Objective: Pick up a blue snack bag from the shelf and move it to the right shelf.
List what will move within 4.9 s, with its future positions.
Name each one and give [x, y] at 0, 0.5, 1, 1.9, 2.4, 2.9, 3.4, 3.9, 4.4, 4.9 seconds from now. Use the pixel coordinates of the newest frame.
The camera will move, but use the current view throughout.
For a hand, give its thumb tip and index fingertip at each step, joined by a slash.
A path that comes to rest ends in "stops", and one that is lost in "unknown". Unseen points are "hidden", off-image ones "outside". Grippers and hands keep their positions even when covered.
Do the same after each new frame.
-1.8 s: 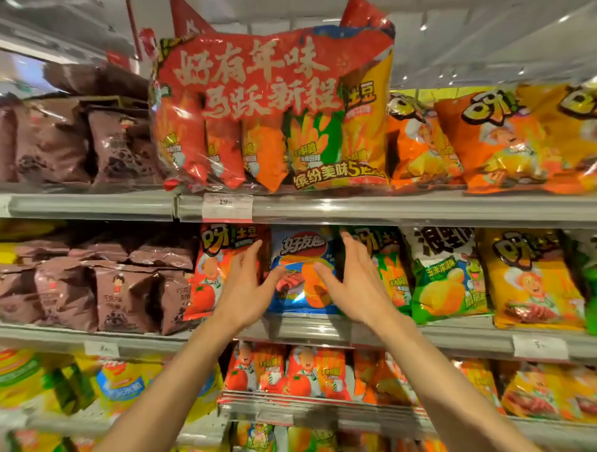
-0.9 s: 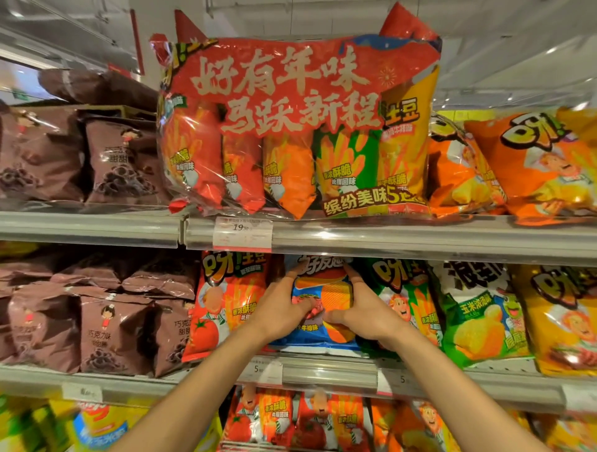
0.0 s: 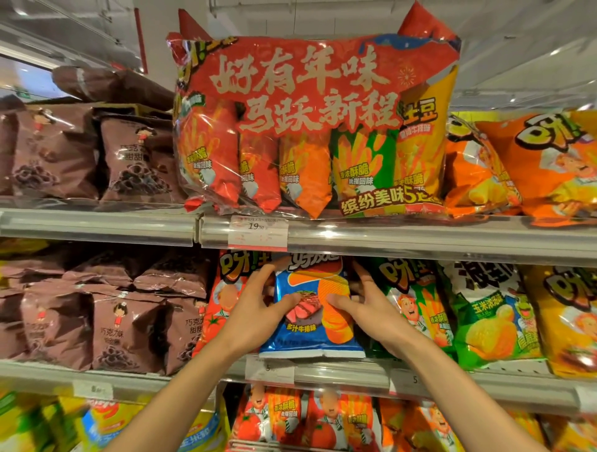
blue snack bag: [312, 306] [304, 326] [429, 363] outside outside outside outside outside outside outside
left hand: [298, 293]/[289, 262] [283, 330]/[279, 289] [424, 385]/[413, 326] outside outside outside outside outside outside outside
right hand: [325, 296]/[351, 258] [316, 320]/[331, 292] [460, 370]/[479, 332] outside outside outside outside outside outside outside

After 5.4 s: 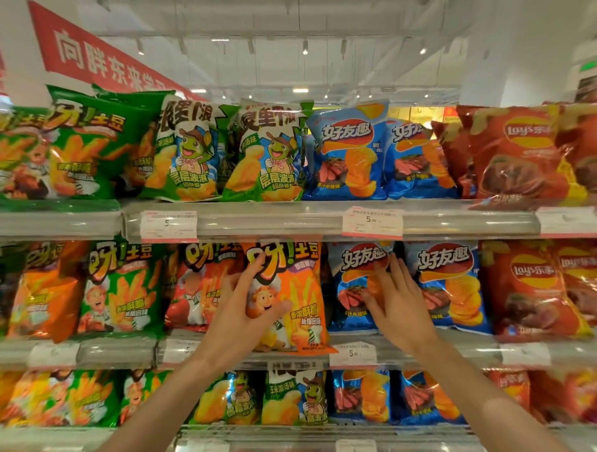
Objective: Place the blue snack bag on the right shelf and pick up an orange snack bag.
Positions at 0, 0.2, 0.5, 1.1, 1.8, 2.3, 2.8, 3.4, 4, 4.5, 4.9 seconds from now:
orange snack bag: [287, 296] [293, 295] [281, 307] [36, 362] outside outside outside outside outside outside outside
left hand: [289, 298]/[262, 245] [296, 300]/[267, 247] [280, 314]/[253, 265] outside outside outside outside outside outside outside outside
right hand: [364, 290]/[375, 265] [340, 287]/[349, 258] [309, 303]/[312, 275] [72, 361]/[101, 321] outside outside outside outside outside outside outside

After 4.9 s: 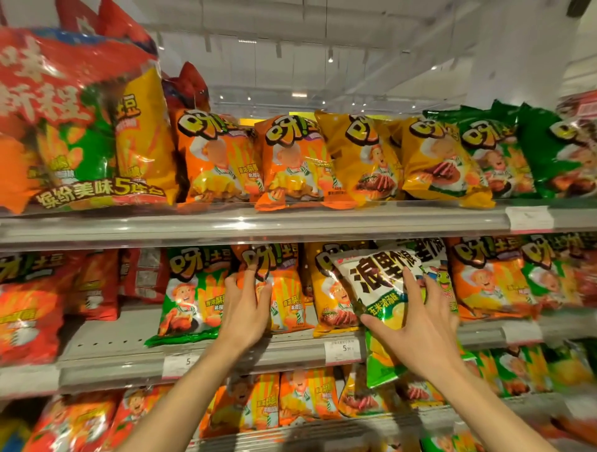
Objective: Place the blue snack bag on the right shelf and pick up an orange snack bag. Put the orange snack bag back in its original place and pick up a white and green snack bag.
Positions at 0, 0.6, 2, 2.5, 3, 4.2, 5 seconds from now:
white and green snack bag: [392, 312] [346, 314] [596, 369] outside outside outside outside
left hand: [268, 282]/[256, 263] [298, 289]/[290, 290] outside/[559, 310] outside outside outside outside
right hand: [364, 311]/[411, 266] [325, 323]/[367, 264] outside outside outside outside outside

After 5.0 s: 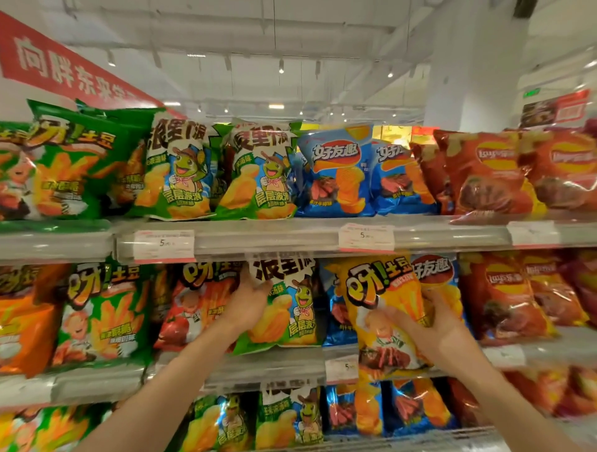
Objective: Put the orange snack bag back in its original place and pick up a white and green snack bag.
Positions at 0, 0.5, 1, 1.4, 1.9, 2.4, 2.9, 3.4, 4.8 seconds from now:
yellow snack bag: [384, 315] [380, 314] [349, 319] [245, 336] outside outside outside outside outside
left hand: [270, 279]/[255, 259] [291, 314]/[285, 284] [321, 328]/[304, 291] [224, 353]/[205, 310] outside outside outside outside outside
right hand: [386, 309]/[413, 292] [384, 310]/[412, 295] [359, 315]/[378, 301] [252, 336]/[285, 309] outside outside outside outside outside

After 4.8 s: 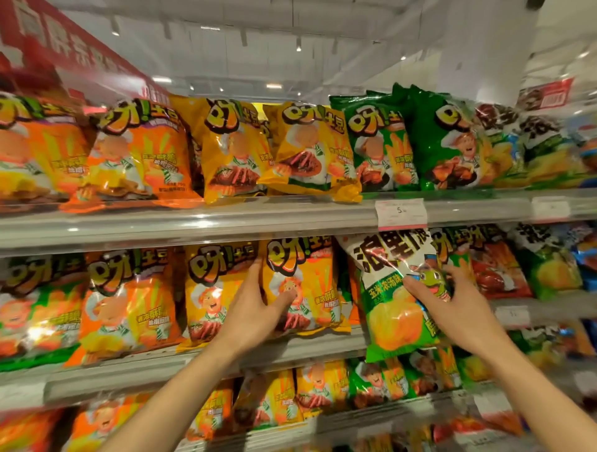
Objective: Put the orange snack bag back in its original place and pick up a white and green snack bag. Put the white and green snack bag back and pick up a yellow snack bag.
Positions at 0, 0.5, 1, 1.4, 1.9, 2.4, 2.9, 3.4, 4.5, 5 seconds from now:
yellow snack bag: [300, 286] [313, 286] [304, 285] stops
white and green snack bag: [396, 291] [403, 295] [388, 302] [375, 327] [568, 336] outside [551, 273] [544, 279] [535, 262] [521, 260]
red snack bag: [493, 261] [493, 261] [493, 261] [493, 261] [493, 261] [493, 261] [493, 261] [496, 262] outside outside
left hand: [296, 287]/[261, 252] [306, 290]/[289, 255] [315, 306]/[309, 274] [360, 329]/[325, 276] [570, 342]/[514, 290] outside/[549, 268] [541, 275]/[498, 241] [543, 285]/[512, 252] [532, 255]/[499, 231] [509, 254]/[493, 227]
right hand: [407, 279]/[437, 263] [414, 286]/[443, 265] [401, 294]/[425, 278] [388, 320]/[398, 302] [574, 330]/[549, 313] outside/[578, 295] [559, 242]/[528, 246] [501, 256]/[500, 251] outside outside

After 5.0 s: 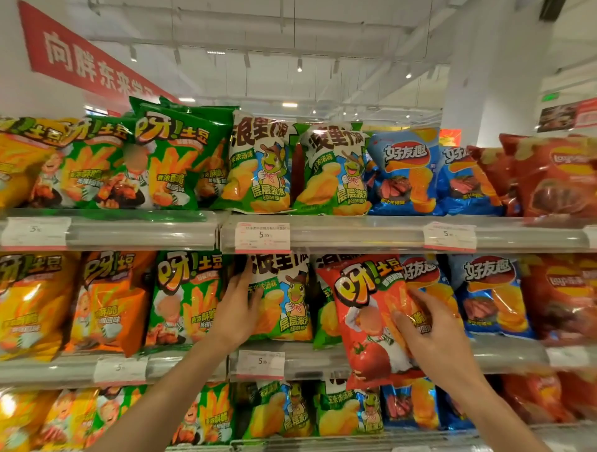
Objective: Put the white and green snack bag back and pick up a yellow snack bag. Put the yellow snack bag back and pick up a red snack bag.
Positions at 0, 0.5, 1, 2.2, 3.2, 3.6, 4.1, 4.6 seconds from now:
white and green snack bag: [280, 296] [279, 298] [257, 289] hidden hidden hidden hidden hidden
red snack bag: [375, 319] [366, 319] [307, 333] outside outside outside outside outside
left hand: [261, 288]/[251, 255] [271, 308]/[266, 278] [294, 338]/[273, 291] outside outside outside outside outside
right hand: [393, 311]/[408, 287] [388, 313]/[398, 292] [331, 332]/[341, 306] outside outside outside outside outside

